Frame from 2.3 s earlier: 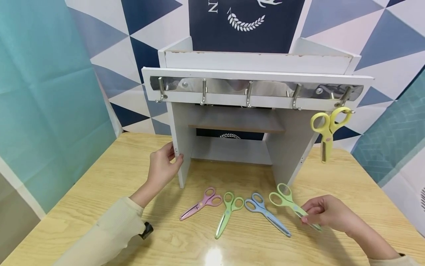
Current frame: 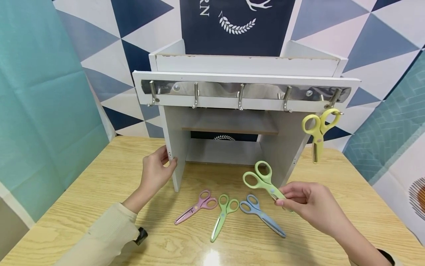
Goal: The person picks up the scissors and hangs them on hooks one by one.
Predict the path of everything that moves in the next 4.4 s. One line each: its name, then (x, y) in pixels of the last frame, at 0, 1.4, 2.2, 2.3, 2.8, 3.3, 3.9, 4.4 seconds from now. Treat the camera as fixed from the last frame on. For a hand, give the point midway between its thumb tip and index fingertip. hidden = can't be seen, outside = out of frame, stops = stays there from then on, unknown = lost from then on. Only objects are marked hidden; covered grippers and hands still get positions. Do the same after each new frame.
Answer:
light green scissors: (269, 187) (278, 155) (288, 144) (288, 142) (287, 138) (287, 137) stops
right hand: (284, 202) (290, 171) (298, 161) (298, 160) (297, 156) (296, 155) stops

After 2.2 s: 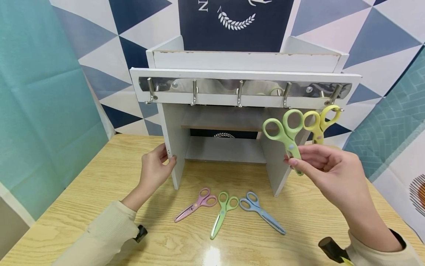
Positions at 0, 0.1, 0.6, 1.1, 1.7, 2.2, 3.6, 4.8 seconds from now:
light green scissors: (288, 141) (288, 140) (287, 136) (287, 135) (286, 133) (284, 133) (282, 135) (279, 133)
right hand: (298, 159) (298, 158) (297, 154) (295, 152) (293, 151) (293, 151) (290, 153) (286, 169)

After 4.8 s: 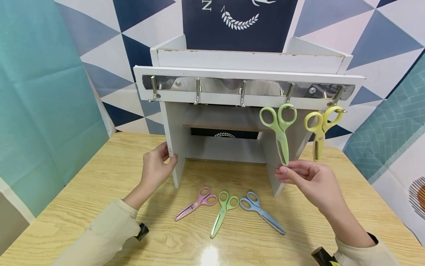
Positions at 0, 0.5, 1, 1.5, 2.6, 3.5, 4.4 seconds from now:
right hand: (287, 169) (280, 183) (277, 192) (275, 203) (273, 213) (273, 216) (276, 223)

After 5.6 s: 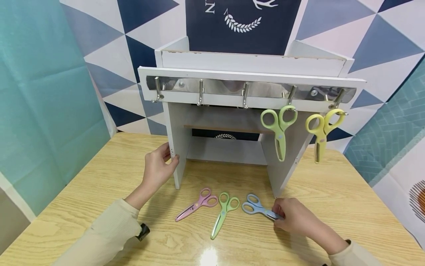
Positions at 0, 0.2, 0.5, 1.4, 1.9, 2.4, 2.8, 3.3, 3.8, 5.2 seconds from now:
light blue scissors: (265, 212) (265, 212) (265, 210) (260, 216) (257, 221) (258, 218) (257, 214) (255, 213) (254, 211) (246, 209)
right hand: (283, 220) (282, 220) (281, 221) (273, 231) (270, 237) (269, 234) (270, 229) (267, 228) (267, 228) (261, 226)

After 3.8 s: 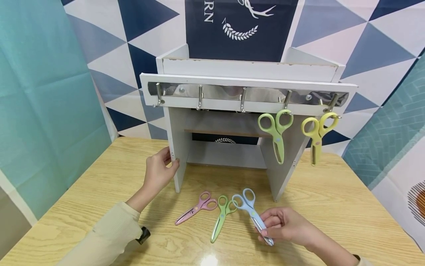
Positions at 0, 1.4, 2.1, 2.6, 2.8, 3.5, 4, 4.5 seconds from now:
light blue scissors: (254, 214) (245, 211) (239, 207) (236, 202) (234, 200) (233, 197) (233, 194) (234, 188)
right hand: (266, 230) (260, 228) (252, 222) (248, 217) (247, 215) (247, 212) (247, 208) (249, 204)

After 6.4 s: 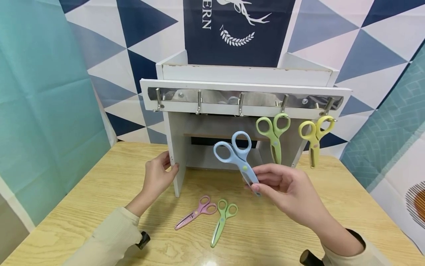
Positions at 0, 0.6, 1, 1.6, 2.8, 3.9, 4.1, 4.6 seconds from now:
light blue scissors: (242, 164) (249, 148) (254, 139) (250, 136) (242, 139) (241, 137) (241, 137) (240, 141)
right hand: (258, 182) (263, 167) (265, 158) (263, 154) (255, 156) (253, 155) stops

